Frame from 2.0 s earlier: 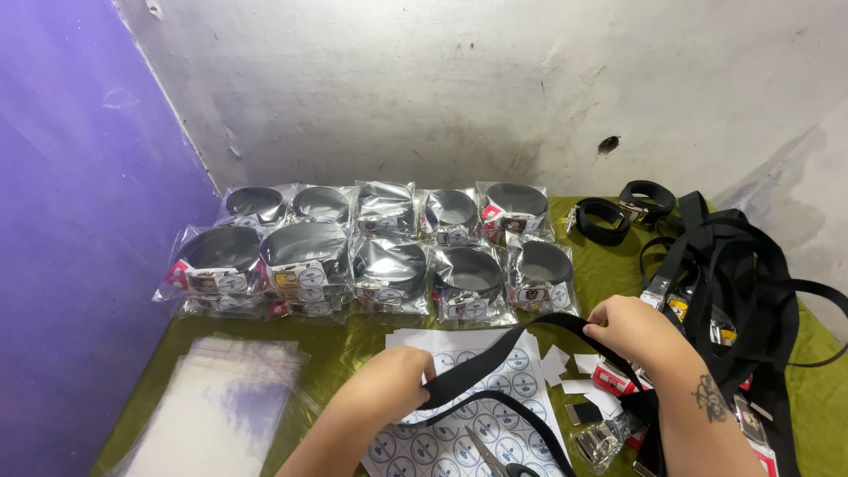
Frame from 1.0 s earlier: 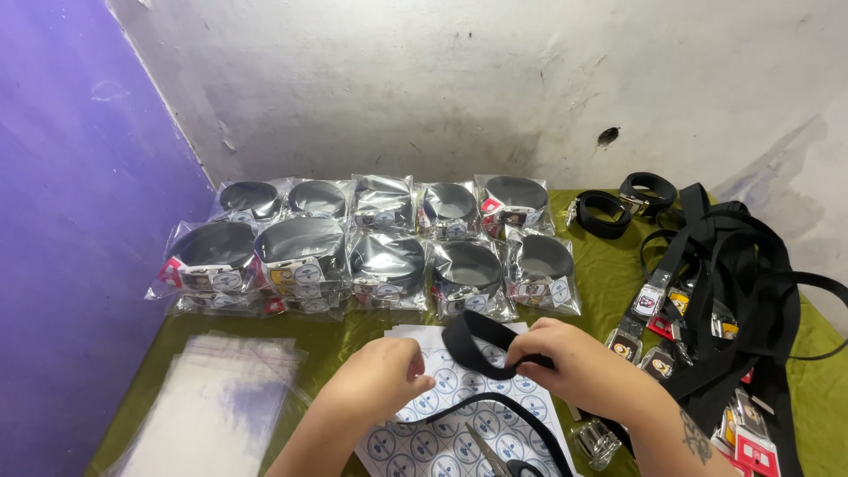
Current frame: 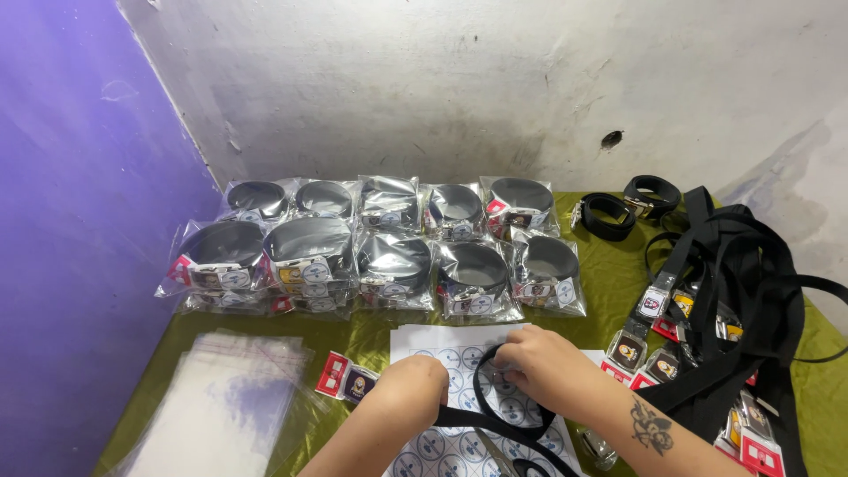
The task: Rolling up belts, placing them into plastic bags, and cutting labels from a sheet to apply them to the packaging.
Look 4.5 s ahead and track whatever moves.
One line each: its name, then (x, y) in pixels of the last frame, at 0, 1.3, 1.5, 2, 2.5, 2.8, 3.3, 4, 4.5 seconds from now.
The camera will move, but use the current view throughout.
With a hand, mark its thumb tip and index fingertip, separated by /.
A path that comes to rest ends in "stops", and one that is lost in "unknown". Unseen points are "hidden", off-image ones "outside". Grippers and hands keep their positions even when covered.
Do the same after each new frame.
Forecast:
black belt with buckle and red tag: (493, 404) (488, 390) (491, 378) (503, 364) (487, 383) (491, 388) (470, 382) (482, 381) (487, 363)
black-handled scissors: (509, 464) (509, 464) (509, 464) (509, 464) (509, 464) (509, 464) (509, 464) (509, 464) outside
sheet of round blue labels: (470, 411) (470, 411) (470, 411) (470, 411) (470, 411) (470, 411) (470, 411) (470, 411) (466, 428)
left hand: (421, 410)/(436, 410) (395, 389)/(418, 395) (411, 388)/(421, 398) (417, 396)/(417, 395) (406, 380)/(406, 386) (405, 376)/(403, 382) (412, 389)/(412, 388) (429, 406)/(457, 352) (431, 383)/(439, 374)
right hand: (514, 379)/(501, 369) (530, 374)/(532, 363) (502, 361)/(498, 355) (446, 394)/(448, 382) (508, 425)/(493, 420) (543, 384)/(514, 378) (476, 359)/(487, 363) (510, 409)/(506, 405) outside/(503, 452)

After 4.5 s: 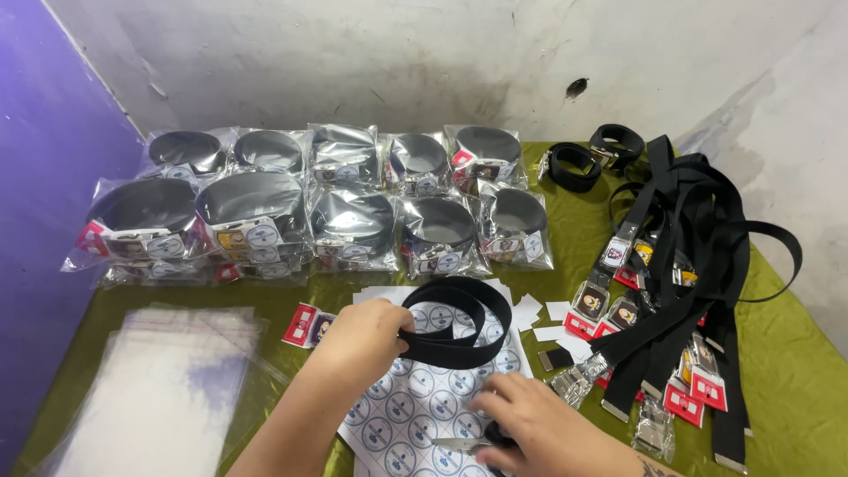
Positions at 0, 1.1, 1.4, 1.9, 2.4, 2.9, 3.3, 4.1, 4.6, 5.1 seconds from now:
black belt with buckle and red tag: (453, 325) (428, 320) (428, 320) (428, 320) (445, 335) (453, 333) (444, 334) (441, 341) (428, 350) (433, 342)
black-handled scissors: (485, 441) (492, 388) (490, 380) (473, 401) (486, 408) stops
left hand: (397, 347)/(404, 338) (376, 346)/(384, 335) (379, 349)/(385, 339) (377, 352)/(385, 342) (423, 374)/(423, 372) (384, 369)/(400, 339) (370, 372)/(375, 356) (366, 375)/(369, 331) (361, 367)/(359, 350) (358, 371)/(363, 322)
right hand: (480, 459)/(471, 410) outside/(489, 475) (450, 428)/(432, 417) (457, 375)/(463, 378) (512, 334)/(501, 328) (447, 395)/(437, 364) (442, 391)/(432, 378) (437, 394)/(435, 342) (460, 394)/(444, 389) (497, 352)/(468, 354)

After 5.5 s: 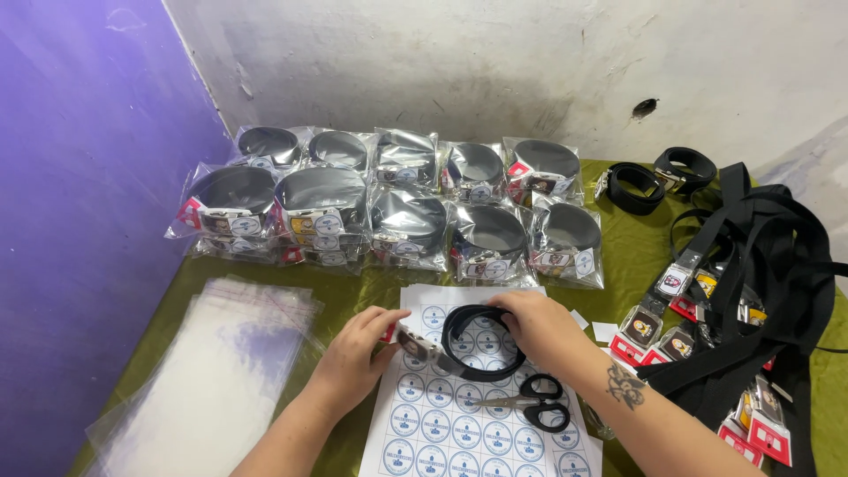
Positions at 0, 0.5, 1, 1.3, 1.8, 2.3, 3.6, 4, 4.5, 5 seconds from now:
black belt with buckle and red tag: (477, 344) (458, 341) (475, 352) (474, 350) (460, 340) (455, 344) (485, 340) (486, 338) (492, 332) (490, 331)
clear plastic bag: hidden hidden hidden hidden hidden (201, 382) (335, 371) (336, 367) (327, 349) (332, 346)
left hand: (394, 352)/(408, 312) (410, 367)/(423, 348) (400, 353)/(413, 342) (400, 346)/(402, 320) (403, 345)/(405, 311) (278, 334)/(240, 321) (404, 403)/(417, 372) (417, 410)/(414, 388) (395, 394)/(395, 363) (393, 405)/(402, 362)
right hand: (507, 320)/(493, 307) (451, 370)/(466, 362) (506, 405)/(497, 388) (465, 400)/(460, 351) (452, 397)/(446, 346) (443, 398)/(449, 336) (486, 380)/(495, 366) (483, 370)/(492, 354) (493, 363)/(496, 344) (493, 362)/(494, 346)

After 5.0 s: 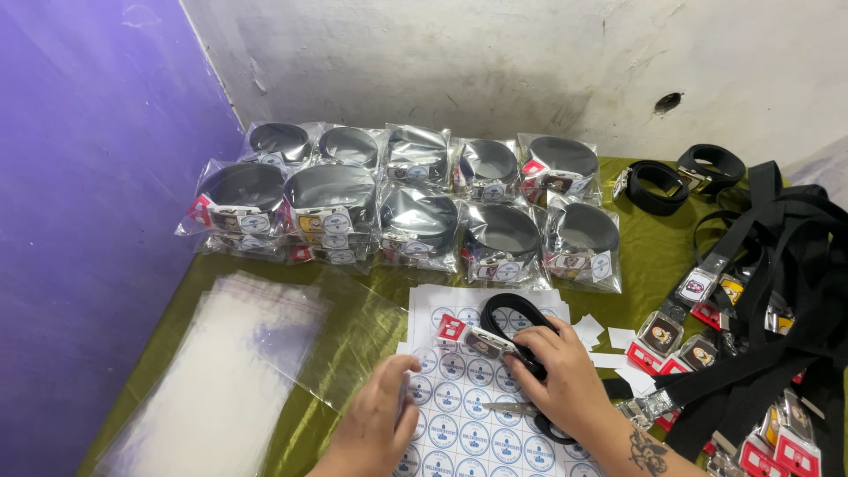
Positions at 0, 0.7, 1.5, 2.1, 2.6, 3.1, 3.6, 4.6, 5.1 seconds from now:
black belt with buckle and red tag: (509, 333) (507, 334) (491, 348) (484, 349) (462, 388) (463, 393) (464, 392) (481, 373) (475, 379)
clear plastic bag: (347, 344) (345, 342) (339, 336) (351, 334) (335, 337) (339, 339) (346, 341) (372, 329) (363, 330)
left hand: (408, 406)/(417, 362) (402, 397)/(402, 352) (396, 387)/(421, 358) (403, 384)/(402, 347) (392, 384)/(390, 336) (404, 395)/(403, 346) (409, 398)/(420, 355) (417, 390)/(435, 366) (385, 393)/(399, 357)
right hand: (511, 365)/(512, 348) (515, 364)/(519, 338) (523, 356)/(504, 329) (515, 357)/(499, 330) (471, 390)/(461, 367) (473, 393)/(463, 367) (476, 390)/(460, 365) (502, 380)/(493, 342) (507, 372)/(488, 349)

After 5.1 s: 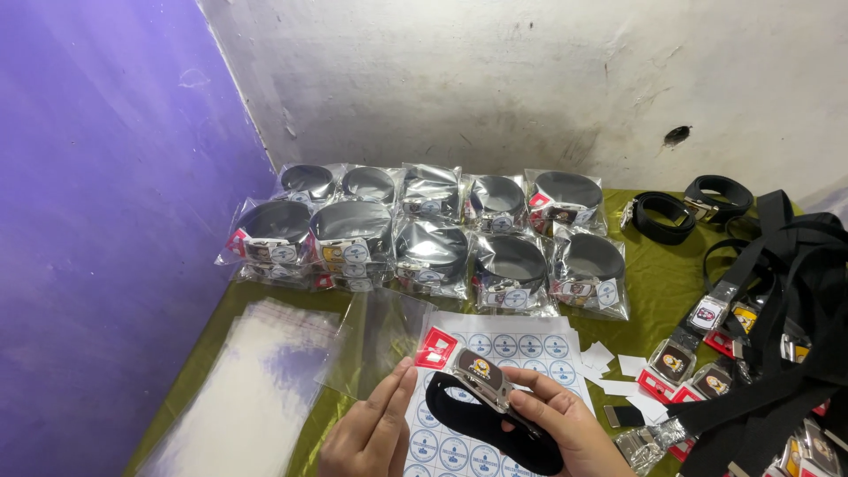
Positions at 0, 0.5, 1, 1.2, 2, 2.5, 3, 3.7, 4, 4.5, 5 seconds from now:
black belt with buckle and red tag: (486, 404) (477, 413) (487, 411) (481, 411) (472, 415) (484, 403) (473, 385) (489, 379) (470, 375) (474, 382) (464, 372)
clear plastic bag: (378, 351) (378, 354) (380, 355) (383, 357) (405, 375) (437, 367) (437, 358) (436, 352) (447, 353) (457, 366) (447, 359)
left hand: (397, 412)/(410, 377) (412, 429)/(412, 375) (414, 423)/(418, 376) (421, 428)/(428, 378) (452, 446)/(470, 411) (440, 438)/(450, 384) (507, 433)/(533, 404) (408, 368)/(447, 323) (442, 381)/(459, 355) (424, 366)/(465, 351) (385, 355)/(439, 339)
right hand: (516, 397)/(499, 375) (510, 417)/(493, 388) (515, 395)/(494, 382) (506, 407)/(494, 383) (491, 437)/(497, 375) (500, 423)/(505, 375) (500, 436)/(500, 395) (504, 428)/(512, 383) (479, 430)/(483, 396) (471, 443)/(476, 387) (496, 428)/(494, 401)

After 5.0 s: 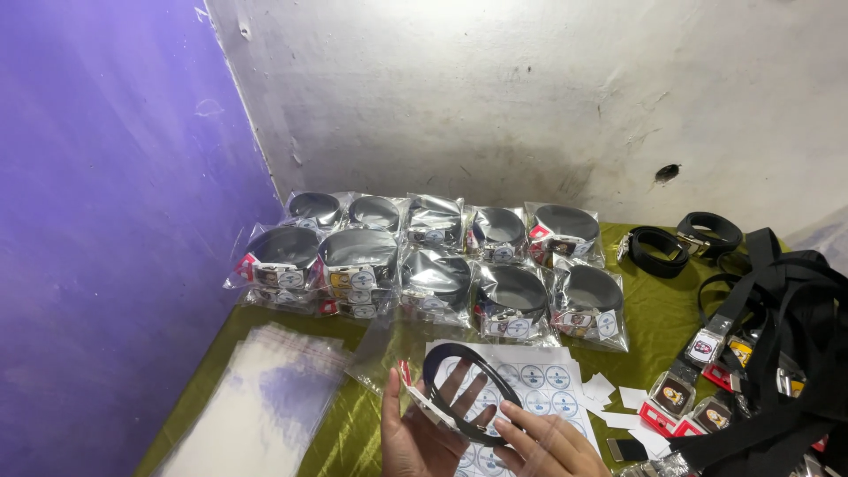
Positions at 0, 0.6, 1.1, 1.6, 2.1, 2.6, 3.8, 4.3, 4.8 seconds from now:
black belt with buckle and red tag: (468, 395) (488, 380) (457, 384) (474, 391) (472, 381) (465, 370) (471, 376) (436, 356) (490, 341)
clear plastic bag: (450, 382) (464, 375) (451, 375) (477, 395) (481, 392) (479, 385) (484, 391) (465, 375) (514, 345)
left hand: (390, 376)/(443, 362) (438, 421)/(475, 371) (375, 377)/(435, 350) (427, 409)/(472, 369) (427, 382)/(449, 358) (430, 379)/(457, 361) (456, 402)/(458, 361) (420, 370)/(443, 357) (392, 363)/(390, 343)
right hand: (499, 453)/(498, 425) (515, 440)/(511, 420) (504, 444)/(518, 390) (507, 452)/(509, 411) (508, 443)/(513, 390) (515, 433)/(508, 397) (513, 430)/(514, 381) (597, 397)/(532, 368) (594, 317)/(532, 311)

